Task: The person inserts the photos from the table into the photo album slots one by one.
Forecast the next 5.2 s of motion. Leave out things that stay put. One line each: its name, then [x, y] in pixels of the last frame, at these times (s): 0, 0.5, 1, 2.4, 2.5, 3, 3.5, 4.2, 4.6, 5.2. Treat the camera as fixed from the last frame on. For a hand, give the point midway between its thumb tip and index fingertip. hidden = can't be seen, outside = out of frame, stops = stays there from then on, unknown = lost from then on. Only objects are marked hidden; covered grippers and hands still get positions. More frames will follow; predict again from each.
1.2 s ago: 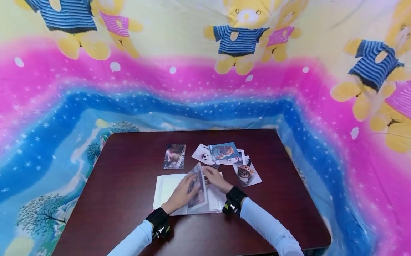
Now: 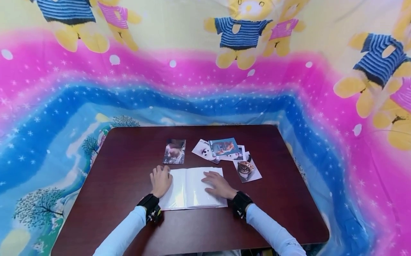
dark animal photo: [175, 151] [175, 151] [171, 150] [188, 168] [188, 169] [188, 169] [190, 168] [191, 164] [192, 167] [198, 153]
left hand: [169, 173] [167, 159] [165, 155] [183, 160] [184, 160] [181, 160] [180, 162] [184, 166] [186, 168] [192, 179]
right hand: [203, 186] [206, 186] [206, 186] [190, 166] [191, 167] [193, 168] [198, 167] [199, 164] [198, 164] [205, 146]

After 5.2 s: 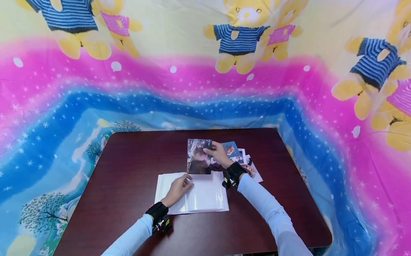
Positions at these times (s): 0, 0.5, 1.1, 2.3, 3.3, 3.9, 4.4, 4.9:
dark animal photo: [199, 156] [201, 152] [202, 155] [201, 169] [201, 178] [201, 182] [202, 186] [201, 189]
left hand: [193, 182] [201, 183] [200, 184] [200, 183] [208, 200] stops
right hand: [205, 149] [206, 144] [208, 148] [203, 158] [201, 165] [201, 168] [201, 171] [201, 173]

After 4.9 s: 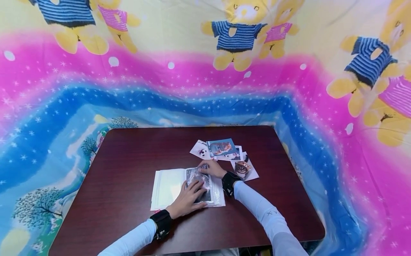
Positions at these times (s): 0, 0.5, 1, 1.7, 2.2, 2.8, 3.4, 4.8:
left hand: [207, 197] [203, 184] [185, 168] [163, 175] [161, 180] [184, 181] [201, 192] [201, 191]
right hand: [198, 169] [204, 162] [188, 173] [178, 187] [181, 190] [202, 185] [236, 152] [234, 139]

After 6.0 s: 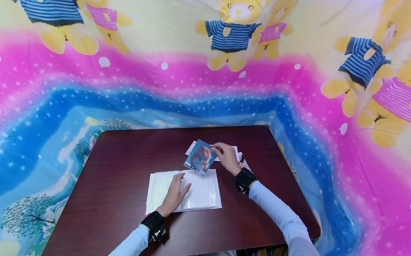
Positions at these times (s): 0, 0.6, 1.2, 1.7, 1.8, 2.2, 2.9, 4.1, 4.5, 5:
blue hamster photo: [201, 157] [199, 182] [195, 179] [193, 172] [195, 170] [200, 154] [196, 149] [196, 156] [195, 159] [195, 161]
left hand: [188, 179] [192, 188] [187, 186] [184, 179] [185, 180] [191, 184] [194, 182] [194, 183] [194, 183] [200, 195]
right hand: [212, 148] [203, 167] [202, 168] [199, 170] [201, 168] [206, 155] [201, 150] [203, 155] [201, 152] [200, 148]

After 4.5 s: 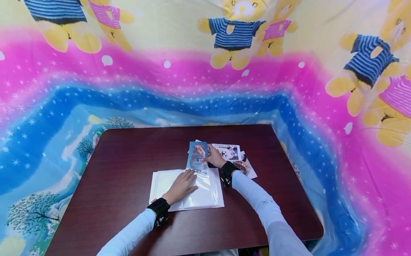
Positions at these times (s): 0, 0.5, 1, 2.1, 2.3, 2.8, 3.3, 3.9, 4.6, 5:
blue hamster photo: [198, 158] [198, 160] [197, 166] [196, 175] [197, 176] [197, 182] [197, 183] [195, 182] hidden hidden
left hand: [197, 182] [202, 194] [205, 201] [206, 201] [206, 200] [207, 199] [207, 201] [208, 190] [175, 170] [161, 174]
right hand: [204, 151] [203, 147] [201, 153] [199, 160] [198, 162] [198, 167] [199, 168] [196, 164] [179, 171] [173, 186]

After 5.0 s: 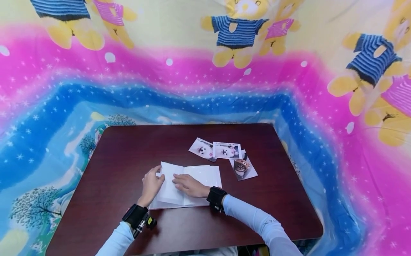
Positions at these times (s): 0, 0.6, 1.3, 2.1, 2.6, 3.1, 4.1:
white dog photo: [227, 150] [227, 150] [227, 150] [226, 151] [225, 149] [217, 146] [202, 174]
left hand: [162, 171] [159, 178] [185, 181] [194, 188] [195, 191] [194, 182] [191, 180]
right hand: [174, 184] [175, 192] [199, 175] [238, 155] [237, 150] [227, 143] [210, 163]

